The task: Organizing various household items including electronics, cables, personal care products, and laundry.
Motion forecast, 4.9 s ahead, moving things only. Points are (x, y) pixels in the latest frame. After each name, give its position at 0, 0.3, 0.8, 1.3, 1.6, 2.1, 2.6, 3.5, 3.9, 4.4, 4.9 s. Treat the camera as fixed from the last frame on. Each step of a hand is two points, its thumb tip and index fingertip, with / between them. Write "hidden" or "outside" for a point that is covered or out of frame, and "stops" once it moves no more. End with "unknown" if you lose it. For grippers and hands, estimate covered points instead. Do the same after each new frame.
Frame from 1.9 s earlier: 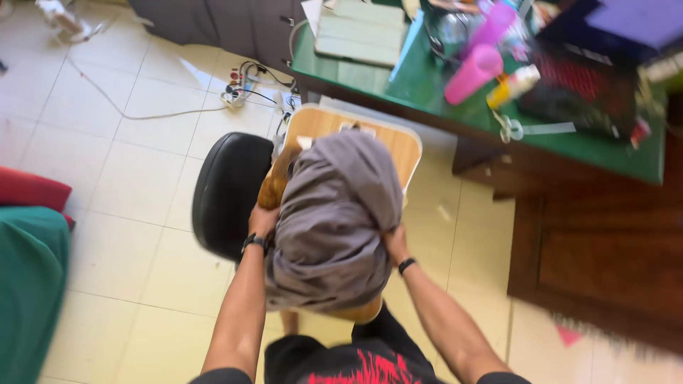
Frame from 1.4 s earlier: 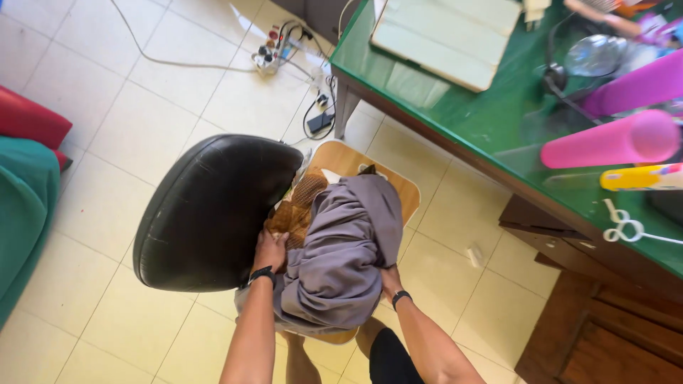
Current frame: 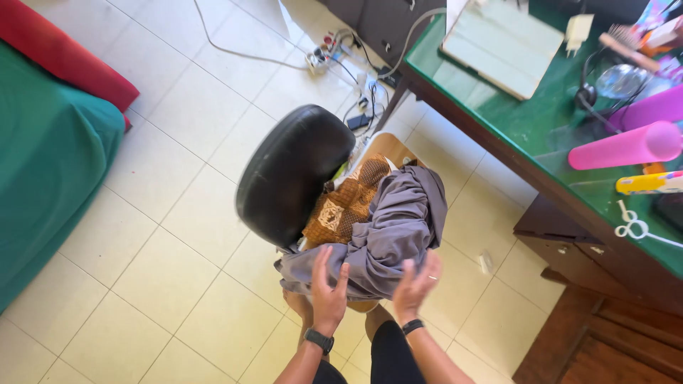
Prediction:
left hand: (347, 264)/(330, 247) (261, 292)/(289, 254) outside outside outside outside outside outside outside outside outside
right hand: (408, 261)/(427, 250) (244, 359)/(239, 316) outside/(268, 368) outside/(249, 366) outside (172, 297)/(188, 269) (79, 254)/(93, 239) outside outside outside outside

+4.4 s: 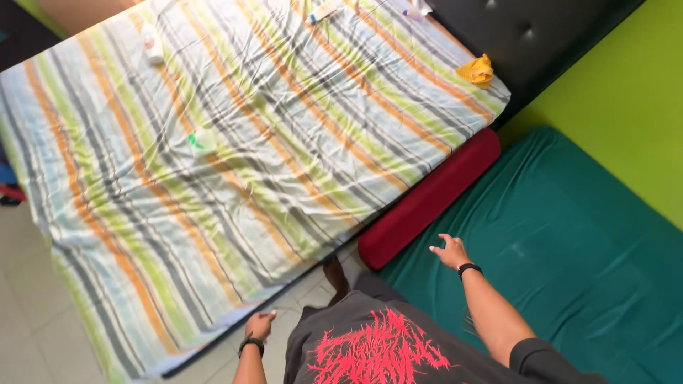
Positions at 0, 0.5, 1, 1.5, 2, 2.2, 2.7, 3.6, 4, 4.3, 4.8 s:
small clear bottle with green cap: hidden hidden outside outside outside outside outside outside outside (379, 10) (423, 31)
black bottle with green label: hidden hidden outside outside outside outside outside outside (382, 14) (394, 42) (432, 68)
crumpled white wrapper: (420, 6) (420, 6) (420, 6) (420, 6) (420, 6) (420, 6) (423, 2) outside hidden hidden hidden
left hand: (278, 305)/(271, 309) (251, 217)/(246, 220) (305, 75)/(294, 75) (349, 54)/(316, 36) (354, 60)/(319, 54) (353, 62)/(319, 53) (350, 62)/(315, 51) (351, 60)/(316, 50) (350, 61)/(316, 48) (349, 57)/(317, 36) (392, 67)/(397, 50)
right hand: (431, 245)/(441, 229) (443, 206)/(460, 198) (432, 49)/(441, 42) (402, 3)/outside outside outside outside outside (379, 10)/(374, 8) (395, 44)/(386, 34) (421, 72)/(431, 61)

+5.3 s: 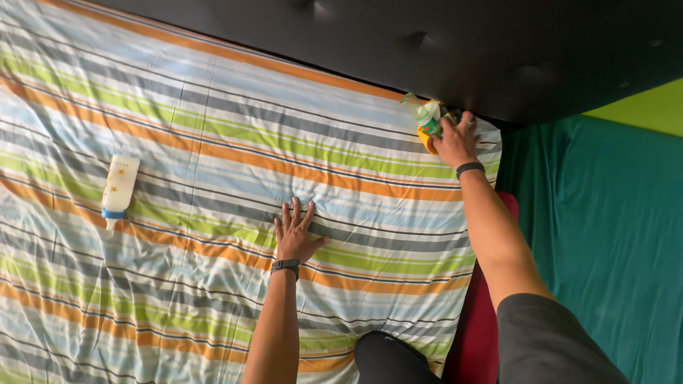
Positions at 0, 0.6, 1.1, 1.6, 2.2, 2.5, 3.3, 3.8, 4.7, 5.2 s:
yellow cloth hat: (430, 132) (432, 120) (405, 186) (401, 186) (304, 223) outside outside outside outside outside
small clear bottle with green cap: (422, 115) (386, 129) (386, 129) (348, 150) outside outside outside hidden hidden hidden
black bottle with green label: (452, 118) (444, 119) (406, 188) (404, 191) hidden hidden hidden hidden outside outside
crumpled white wrapper: (429, 111) (428, 120) (402, 204) (393, 207) (353, 251) outside outside outside outside outside
left hand: (328, 241)/(313, 202) (324, 241)/(312, 202) (326, 201)/(325, 176) (359, 179)/(364, 173) outside outside outside outside outside outside
right hand: (432, 140)/(441, 126) (418, 136)/(435, 127) (405, 213)/(408, 203) (397, 216)/(398, 208) (322, 219)/(310, 220) outside outside outside unknown

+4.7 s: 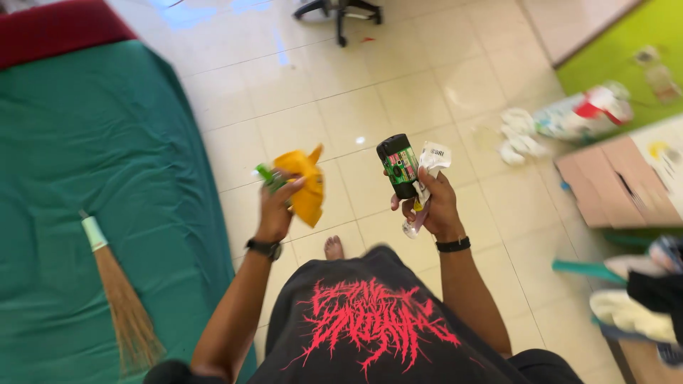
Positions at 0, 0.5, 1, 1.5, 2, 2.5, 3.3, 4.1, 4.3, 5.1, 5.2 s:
yellow cloth hat: (302, 183) (304, 86) outside outside outside outside outside outside outside outside outside
small clear bottle with green cap: (271, 179) (273, 41) outside outside outside outside outside outside outside outside outside
black bottle with green label: (400, 166) (307, 44) outside outside outside outside outside outside outside outside outside
crumpled white wrapper: (431, 165) (320, 18) outside outside outside outside outside outside outside outside outside
small purple item: (413, 222) (353, 46) outside outside hidden hidden hidden hidden hidden hidden hidden
left hand: (297, 182)/(291, 178) (285, 41)/(292, 46) outside outside outside outside outside outside outside outside outside
right hand: (424, 166)/(399, 170) (317, 31)/(324, 43) outside outside outside outside outside outside outside outside outside

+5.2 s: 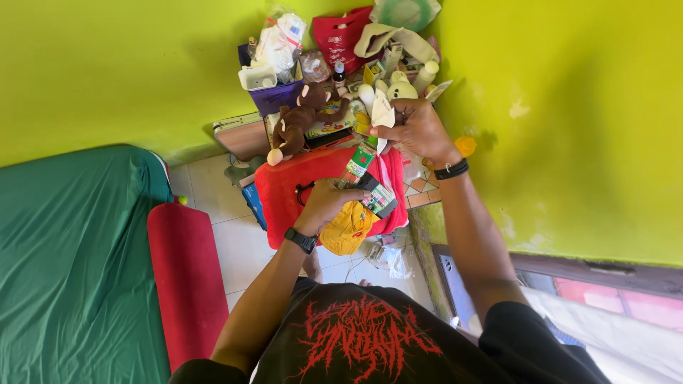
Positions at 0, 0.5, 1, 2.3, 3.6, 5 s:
yellow cloth hat: (347, 227) (348, 218) (352, 188) (369, 136) hidden hidden
small clear bottle with green cap: (361, 161) (375, 100) (378, 117) hidden hidden hidden
black bottle with green label: (376, 195) (348, 177) (364, 144) (351, 133) hidden hidden
crumpled white wrapper: (382, 112) (417, 64) (428, 107) hidden hidden hidden
left hand: (366, 194)/(366, 194) (342, 177)/(341, 178) (346, 144)/(348, 146) (357, 218)/(350, 207) outside outside
right hand: (372, 130)/(378, 127) (400, 78)/(405, 78) (405, 114)/(406, 110) (400, 211)/(419, 197) outside outside

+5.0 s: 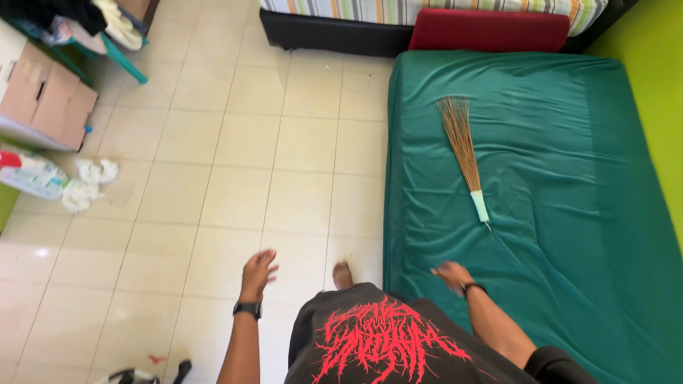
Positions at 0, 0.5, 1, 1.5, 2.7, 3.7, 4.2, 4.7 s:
left hand: (274, 251)/(272, 251) (350, 91)/(347, 93) (348, 4)/(344, 16) outside outside outside outside outside
right hand: (430, 270)/(439, 273) (449, 242)/(446, 241) (454, 33)/(459, 38) (442, 3)/(449, 12) outside outside outside outside

